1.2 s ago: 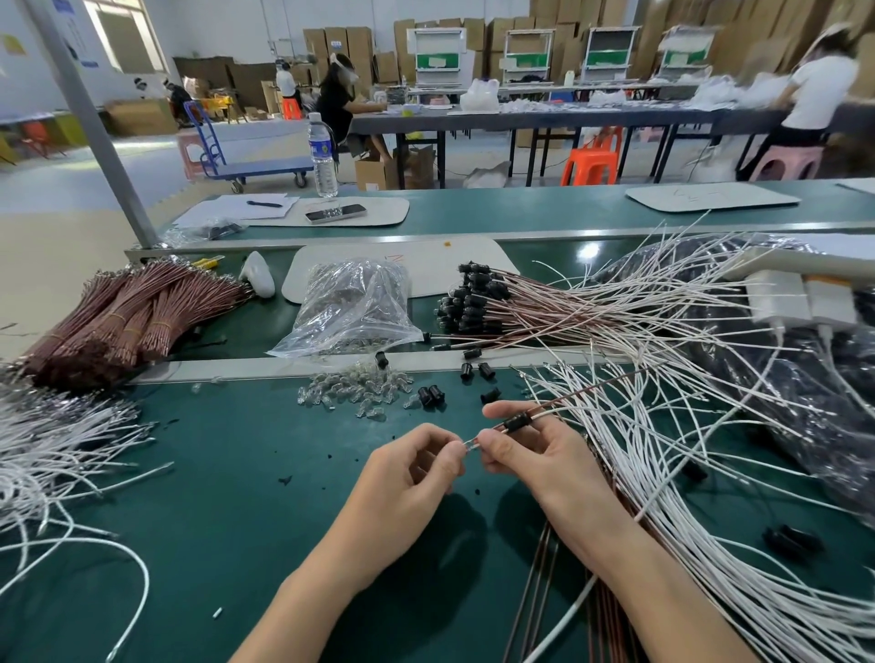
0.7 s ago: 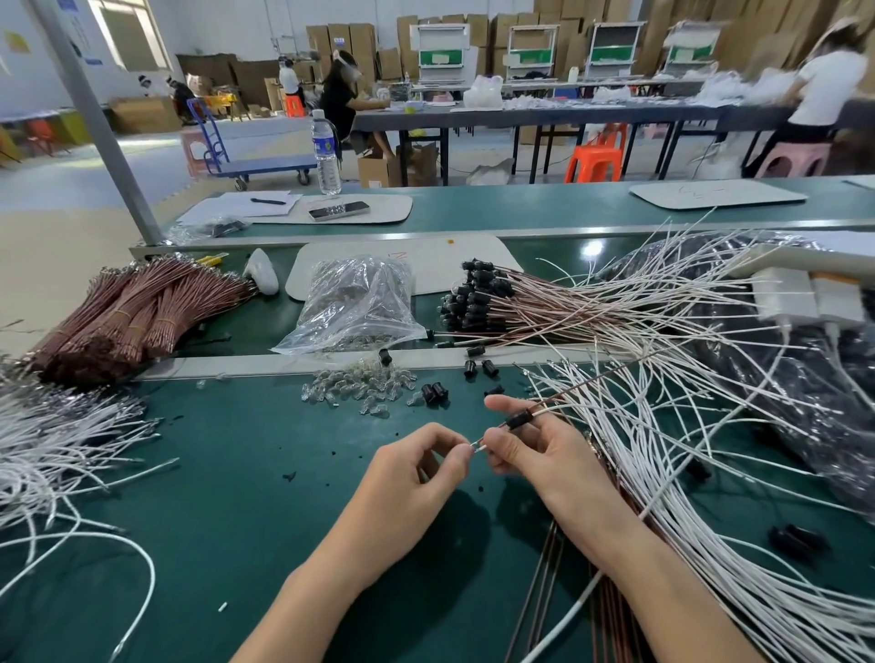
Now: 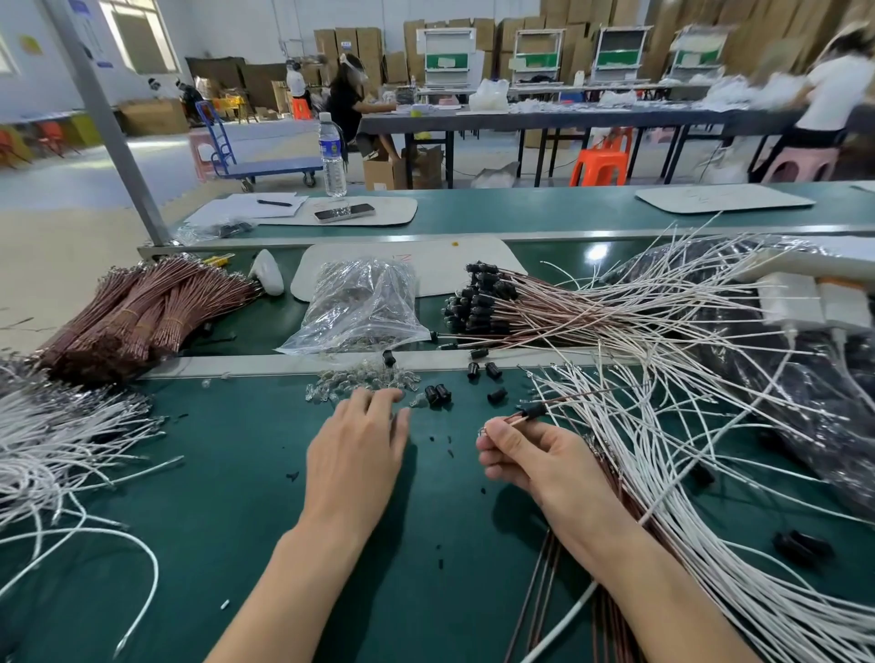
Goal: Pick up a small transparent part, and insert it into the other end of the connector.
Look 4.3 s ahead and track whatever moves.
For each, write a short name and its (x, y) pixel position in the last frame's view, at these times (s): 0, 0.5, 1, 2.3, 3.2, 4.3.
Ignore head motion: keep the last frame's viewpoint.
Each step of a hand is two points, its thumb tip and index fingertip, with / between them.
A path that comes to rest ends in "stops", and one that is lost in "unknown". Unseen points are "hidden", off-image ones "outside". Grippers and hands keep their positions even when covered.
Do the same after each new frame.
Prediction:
white and brown wire pair: (571, 396) (580, 401) (576, 404) (572, 394) (568, 394) (561, 412)
small transparent part: hidden hidden (451, 421) (483, 427) (484, 427) (478, 433)
left hand: (404, 406)/(398, 398) (381, 399)/(364, 406) (445, 423)/(462, 412) (475, 437)/(481, 426) (477, 438)/(483, 425) (479, 442)/(478, 431)

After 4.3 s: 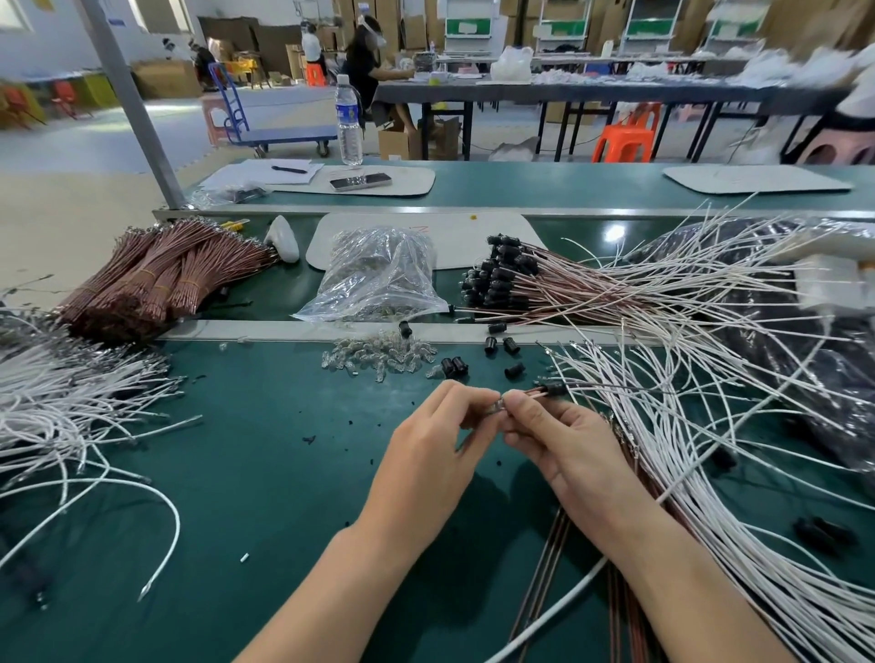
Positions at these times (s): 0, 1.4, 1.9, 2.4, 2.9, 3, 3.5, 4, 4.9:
black connector: (554, 390) (532, 382) (505, 398) (496, 398) (463, 407) (462, 408) (458, 408) (395, 360) (507, 231)
white and brown wire pair: (585, 387) (570, 372) (553, 380) (565, 394) (565, 405) (564, 406) (560, 407) (515, 374) (611, 264)
small transparent part: (498, 405) (478, 406) (487, 409) (477, 398) hidden hidden hidden hidden hidden
left hand: (498, 414)/(498, 403) (486, 412)/(477, 417) (494, 417)/(491, 414) (484, 407)/(488, 392) (490, 399)/(453, 431) (486, 400)/(453, 432) (475, 405)/(457, 431) (410, 359)/(424, 367) (503, 218)/(481, 223)
right hand: (514, 396)/(495, 399) (558, 368)/(520, 373) (521, 386)/(484, 385) (520, 392)/(506, 377) (501, 405)/(497, 398) (506, 408)/(495, 400) (508, 408)/(497, 404) (553, 377)/(534, 367) (657, 248)/(647, 255)

